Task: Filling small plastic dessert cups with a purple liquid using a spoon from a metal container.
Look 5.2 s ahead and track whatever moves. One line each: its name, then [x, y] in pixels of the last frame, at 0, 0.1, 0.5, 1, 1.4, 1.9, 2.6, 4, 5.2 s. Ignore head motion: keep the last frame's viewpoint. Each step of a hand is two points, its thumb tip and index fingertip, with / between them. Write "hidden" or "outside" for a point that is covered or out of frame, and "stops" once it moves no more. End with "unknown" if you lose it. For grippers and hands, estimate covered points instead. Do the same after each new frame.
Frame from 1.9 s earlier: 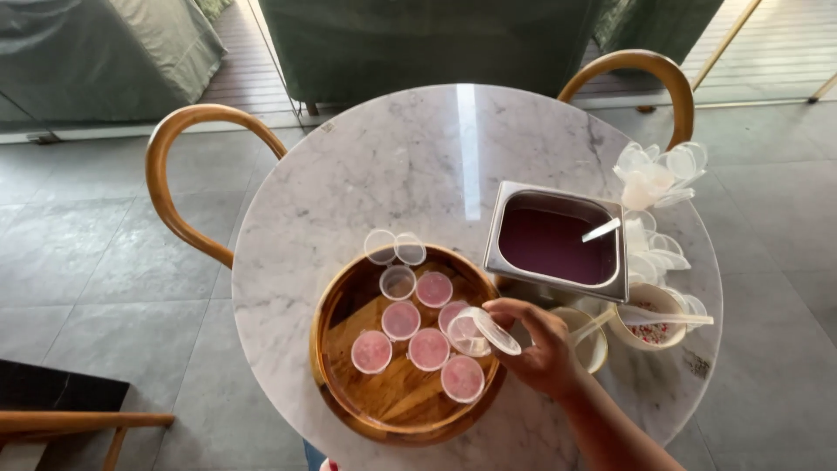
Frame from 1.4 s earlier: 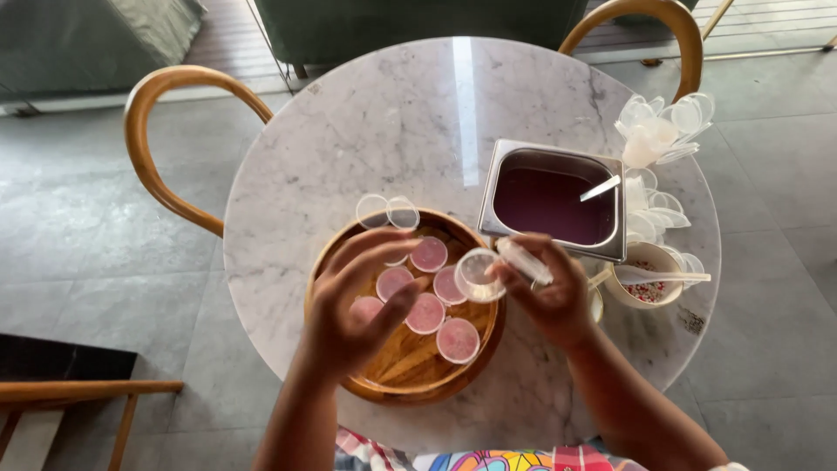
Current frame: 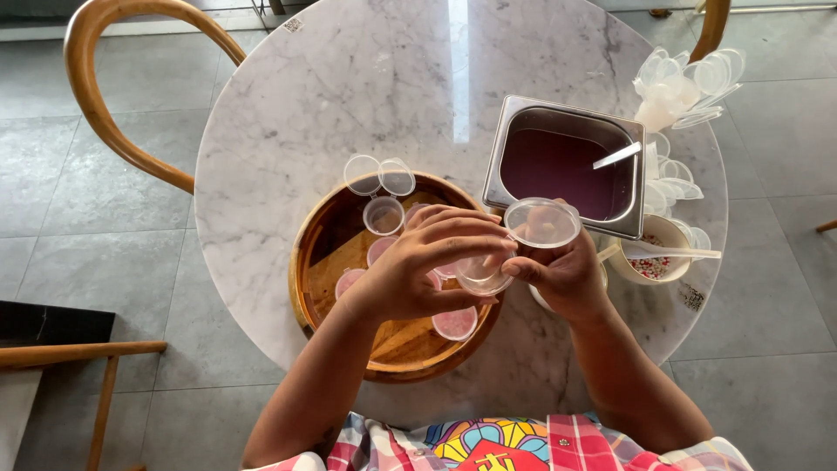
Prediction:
clear plastic cup with hinged lid: [488, 267] [485, 270] [479, 273] [462, 233] [483, 177] [461, 136] [437, 138] [449, 169] [451, 172]
long metal spoon: [612, 157] [612, 157] [612, 157] [612, 157] [612, 157] [610, 158] [612, 167] [602, 147] [596, 147]
left hand: [499, 302]/[508, 245] [500, 300]/[507, 253] [496, 302]/[504, 252] [486, 269]/[478, 206] [500, 212]/[481, 143] [484, 168]/[455, 103] [454, 166]/[428, 107] [463, 204]/[447, 147] [464, 208]/[450, 150]
right hand: [493, 263]/[510, 235] [492, 269]/[514, 228] [497, 273]/[520, 231] [586, 240]/[595, 229] [620, 159]/[628, 143] [616, 168]/[618, 145] [608, 174]/[626, 163] [653, 107]/[648, 116] [623, 128]/[633, 131]

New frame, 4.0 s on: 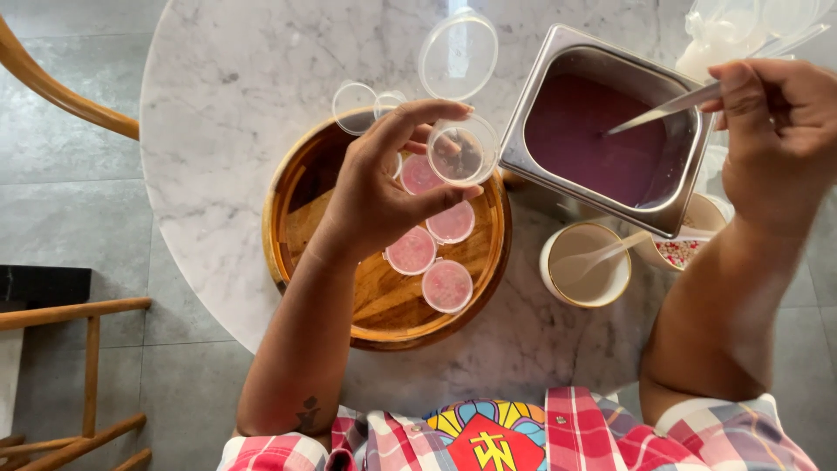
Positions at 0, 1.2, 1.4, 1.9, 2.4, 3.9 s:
long metal spoon: [654, 114] [643, 111] [642, 125] [643, 129] [648, 129] [692, 110]
right hand: [732, 61]/[720, 72] [680, 86]/[692, 90] [673, 101]/[679, 99] [720, 81]/[706, 97] [791, 65]/[761, 74] [787, 78]/[755, 89]

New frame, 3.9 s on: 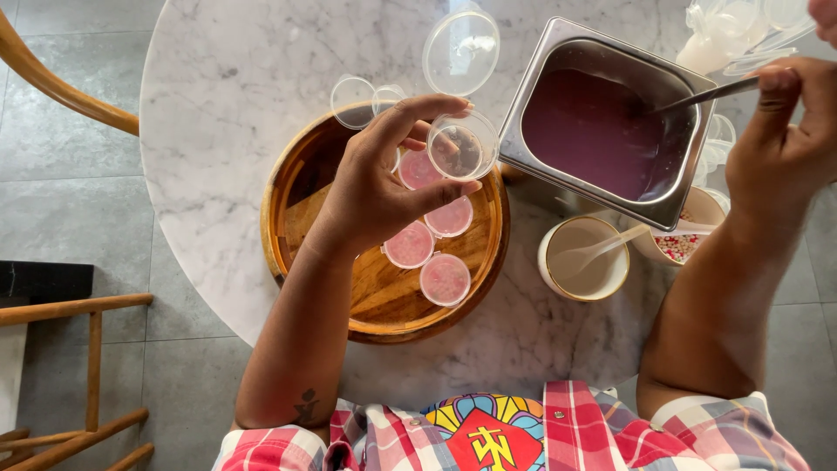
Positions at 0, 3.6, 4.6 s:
clear plastic cup with hinged lid: [460, 144] [466, 158] [455, 162]
long metal spoon: [693, 99] [691, 109] [657, 95]
left hand: [477, 190]/[460, 114] [479, 201]/[450, 129] [469, 204]/[430, 138]
right hand: [791, 66]/[757, 79] outside/[831, 53] outside

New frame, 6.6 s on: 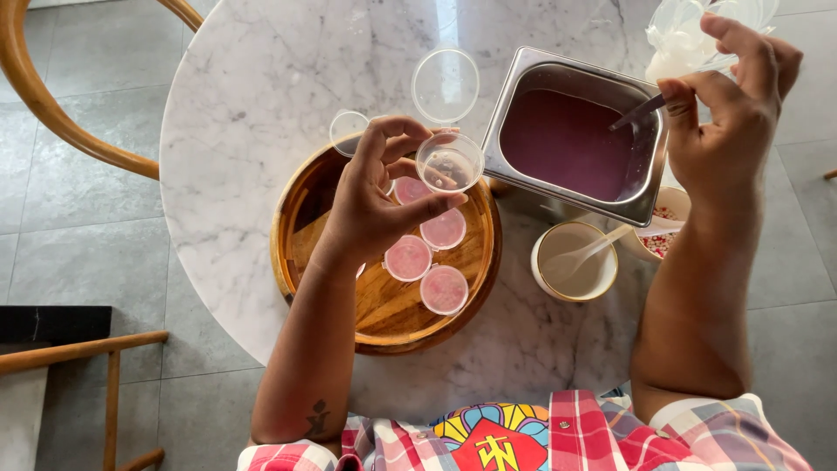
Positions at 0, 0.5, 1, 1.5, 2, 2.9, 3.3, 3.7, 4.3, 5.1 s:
long metal spoon: [637, 113] [623, 136] [613, 139] [622, 134] [622, 135] [640, 119] [611, 103] [583, 105] [583, 132] [610, 110]
right hand: [660, 76]/[676, 96] [642, 116]/[644, 126] [702, 84]/[686, 102] [731, 72]/[711, 102] [726, 79]/[707, 103] [773, 74]/[750, 66] [765, 43]/[743, 40] [761, 29]/[741, 3] [786, 118]/[713, 146] [813, 82]/[725, 138]

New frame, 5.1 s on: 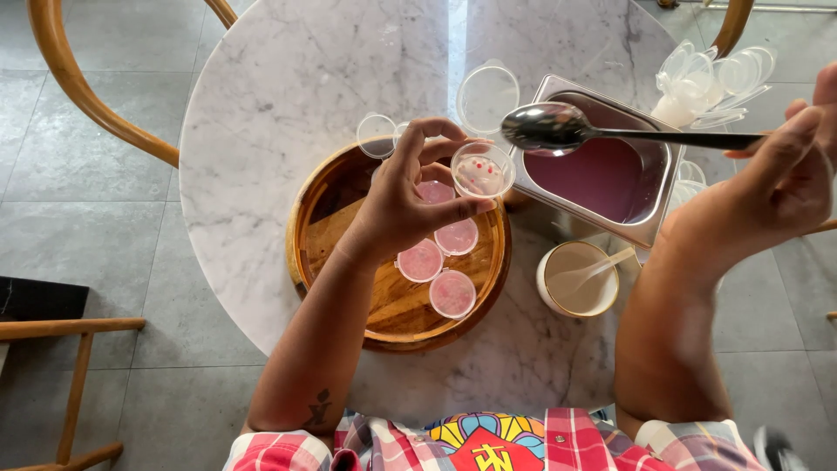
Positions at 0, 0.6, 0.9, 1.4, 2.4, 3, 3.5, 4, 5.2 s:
long metal spoon: [634, 135] [698, 119] [675, 127] [667, 136] [627, 164] [624, 168] [624, 166] [636, 164] [642, 161]
right hand: [818, 125]/[735, 170] outside/[802, 144] [819, 112]/[774, 155] [731, 106]/[725, 136] [644, 142]/[645, 153] [700, 133]/[685, 150] [714, 126]/[697, 144] [730, 118]/[709, 122] [722, 136]/[703, 147]

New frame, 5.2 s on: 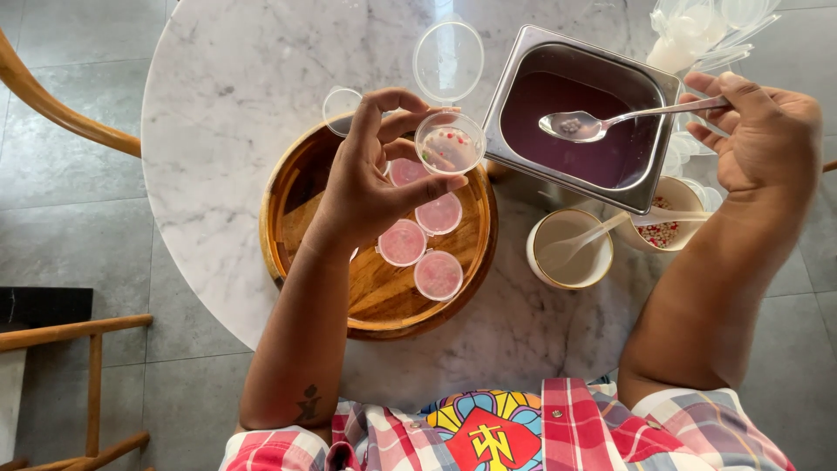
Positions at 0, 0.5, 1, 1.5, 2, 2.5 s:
long metal spoon: [634, 114] [638, 107] [642, 108] [642, 107] [642, 70] [622, 50]
right hand: [723, 79]/[702, 93] [759, 52]/[738, 47] [771, 47]/[741, 48] [778, 49]/[747, 43] outside outside

